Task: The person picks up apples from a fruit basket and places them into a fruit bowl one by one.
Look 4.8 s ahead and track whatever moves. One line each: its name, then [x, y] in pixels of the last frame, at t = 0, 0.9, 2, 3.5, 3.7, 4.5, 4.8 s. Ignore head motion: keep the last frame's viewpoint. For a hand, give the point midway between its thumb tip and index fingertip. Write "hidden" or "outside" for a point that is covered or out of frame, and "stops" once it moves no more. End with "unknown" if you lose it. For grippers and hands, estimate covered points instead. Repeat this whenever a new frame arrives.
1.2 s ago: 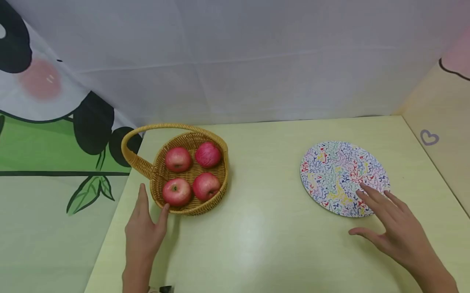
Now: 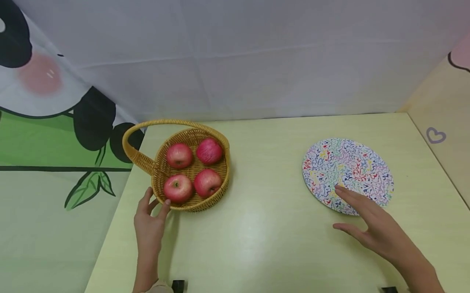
right hand: [331, 211] [292, 199] [233, 195] [187, 180] [187, 178] [180, 180] [175, 182]

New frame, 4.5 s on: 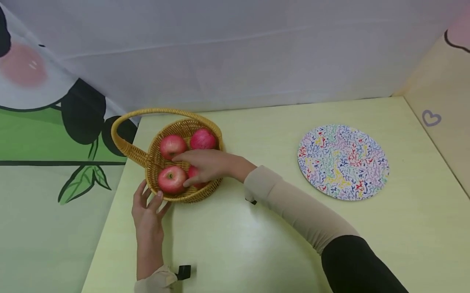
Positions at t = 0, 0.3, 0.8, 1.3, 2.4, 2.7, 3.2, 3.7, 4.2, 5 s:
red apple: [173, 180] [173, 180] [173, 180] [170, 181] [171, 180] [170, 177] [169, 173] [172, 173] [181, 174] [197, 172]
right hand: [173, 172] [168, 174] [164, 178] [163, 180] [164, 178] [163, 177] [161, 172] [163, 173] [174, 174] [190, 174]

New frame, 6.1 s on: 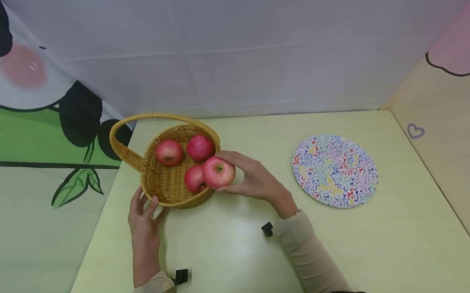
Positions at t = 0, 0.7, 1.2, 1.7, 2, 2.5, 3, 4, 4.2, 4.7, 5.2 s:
red apple: [219, 172] [236, 164] [252, 158] [262, 157] [271, 154] [279, 151] [289, 149] [320, 142] [324, 142] [335, 144] [347, 147]
right hand: [212, 175] [229, 166] [245, 160] [254, 159] [263, 155] [272, 151] [283, 147] [314, 138] [318, 138] [329, 139] [341, 141]

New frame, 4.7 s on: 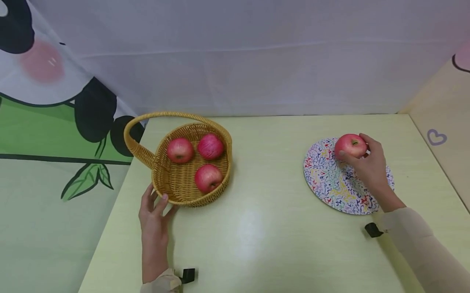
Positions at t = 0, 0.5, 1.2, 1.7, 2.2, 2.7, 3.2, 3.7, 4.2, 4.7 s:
red apple: [350, 148] [363, 151] stops
right hand: [344, 143] [356, 145] [358, 147] [357, 147] [357, 142] [344, 146] [326, 154] [299, 154] [265, 163] [238, 170]

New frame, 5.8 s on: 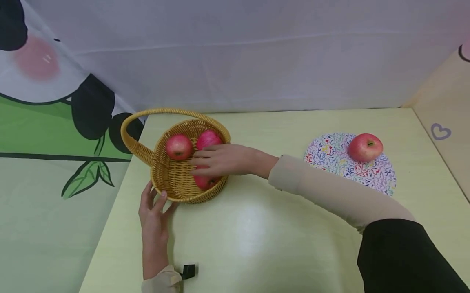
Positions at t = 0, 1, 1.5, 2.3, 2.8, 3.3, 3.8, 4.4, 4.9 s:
red apple: [207, 177] [207, 177] [207, 177] [205, 173] [204, 173] [201, 171] [194, 161] [197, 157] [209, 160]
right hand: [196, 171] [195, 181] [195, 176] [189, 172] [191, 173] [189, 170] [185, 160] [189, 156] [203, 160]

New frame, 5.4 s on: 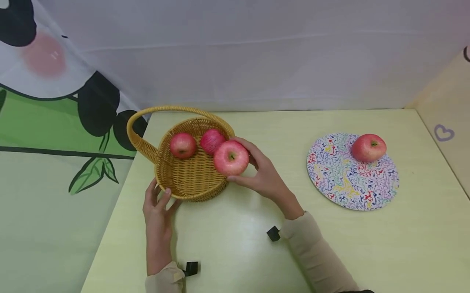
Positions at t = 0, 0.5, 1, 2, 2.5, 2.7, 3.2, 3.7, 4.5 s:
red apple: [231, 159] [250, 157] [266, 156] [313, 155] [328, 158] [331, 159] stops
right hand: [225, 159] [244, 157] [260, 157] [308, 154] [322, 157] [325, 158] stops

